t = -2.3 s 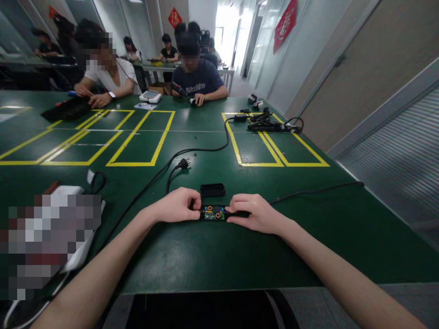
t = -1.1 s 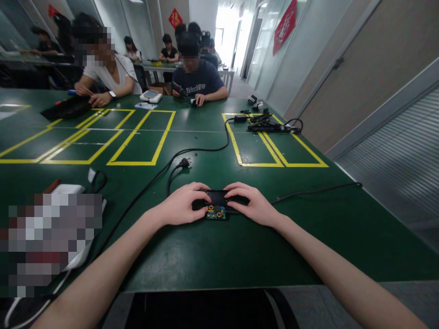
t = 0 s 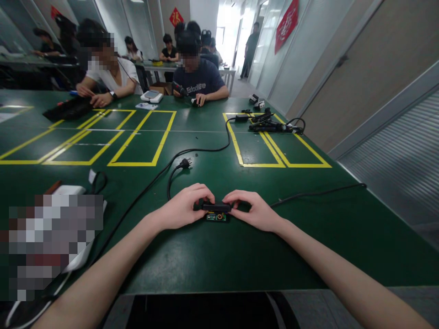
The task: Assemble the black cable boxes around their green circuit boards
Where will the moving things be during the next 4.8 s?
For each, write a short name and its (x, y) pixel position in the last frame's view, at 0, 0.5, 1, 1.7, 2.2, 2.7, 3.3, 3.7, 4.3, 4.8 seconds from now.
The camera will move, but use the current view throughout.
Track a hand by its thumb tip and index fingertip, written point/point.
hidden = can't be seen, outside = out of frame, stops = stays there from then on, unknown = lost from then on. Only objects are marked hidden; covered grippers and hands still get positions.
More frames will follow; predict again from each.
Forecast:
left hand: (206, 211)/(212, 209) (204, 219)/(212, 211) (209, 229)/(211, 212) (206, 221)/(211, 209) (205, 216)/(211, 206) (206, 217)/(213, 207) (210, 216)/(218, 203) (207, 217)/(218, 205) (213, 214)/(219, 205) (215, 215)/(220, 205)
right hand: (228, 210)/(223, 206) (229, 218)/(224, 209) (228, 219)/(224, 211) (229, 221)/(223, 208) (227, 217)/(223, 207) (227, 221)/(225, 210) (227, 216)/(223, 205) (227, 219)/(223, 207) (227, 215)/(222, 207) (225, 216)/(222, 208)

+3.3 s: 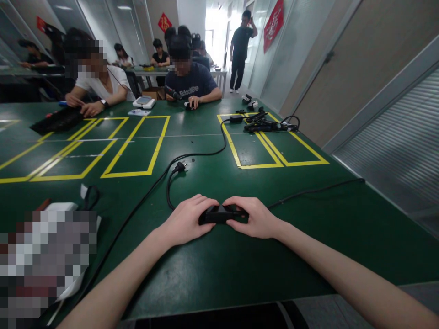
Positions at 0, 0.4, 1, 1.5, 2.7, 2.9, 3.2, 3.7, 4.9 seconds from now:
black cable box with green circuit board: (219, 218) (220, 219) (220, 218) (221, 218) (221, 218) (221, 218) (222, 221) (220, 217) (327, 136)
black box lid: (219, 213) (220, 215) (221, 215) (221, 215) (221, 216) (221, 215) (222, 217) (220, 212) (327, 134)
left hand: (211, 223)/(218, 209) (208, 224)/(219, 211) (214, 221)/(220, 211) (216, 222)/(221, 211) (217, 223)/(221, 210) (218, 223)/(221, 211) (217, 224)/(222, 211) (216, 222)/(217, 205) (223, 223)/(228, 220)
right hand: (229, 222)/(223, 211) (229, 225)/(224, 213) (228, 221)/(223, 213) (227, 222)/(223, 214) (226, 224)/(223, 216) (226, 222)/(223, 215) (228, 224)/(225, 217) (233, 216)/(222, 208) (321, 143)/(327, 139)

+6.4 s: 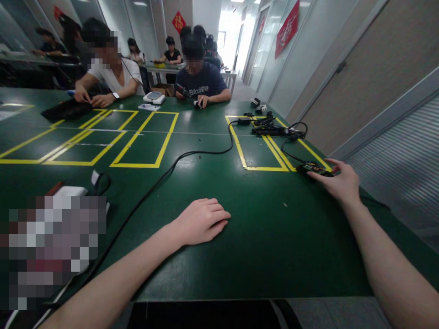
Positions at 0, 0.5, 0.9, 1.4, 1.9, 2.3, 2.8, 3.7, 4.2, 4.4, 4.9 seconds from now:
green circuit board with cable: (309, 171) (312, 169) (281, 173) (218, 221) (215, 220) (219, 209) (224, 210) (218, 202) (218, 198) (220, 208) (220, 214)
black box bottom shell: hidden (307, 175) (276, 179) (220, 234) (216, 243) (219, 218) stops
black box lid: hidden hidden hidden (214, 208) (213, 196) (213, 186) stops
left hand: (227, 222)/(229, 221) (217, 212)/(215, 194) (159, 195)/(138, 177) (205, 229)/(196, 186) (215, 236)/(215, 210) (217, 225)/(219, 191) (215, 210)/(221, 190) (206, 201)/(206, 202) (203, 197)/(201, 200) (204, 205)/(200, 211) (206, 214)/(204, 218)

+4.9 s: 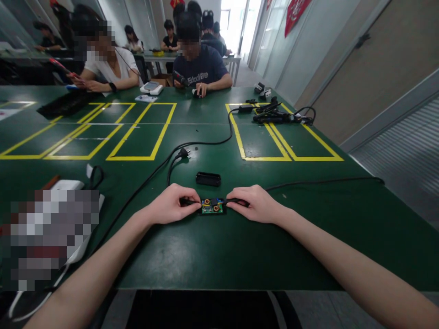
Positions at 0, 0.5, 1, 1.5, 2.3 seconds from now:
black box bottom shell: (213, 212) (211, 205) stops
left hand: (200, 206)/(198, 210) (199, 199)/(200, 200) (198, 198)/(197, 202) (198, 197)/(194, 204) (193, 199)/(195, 201)

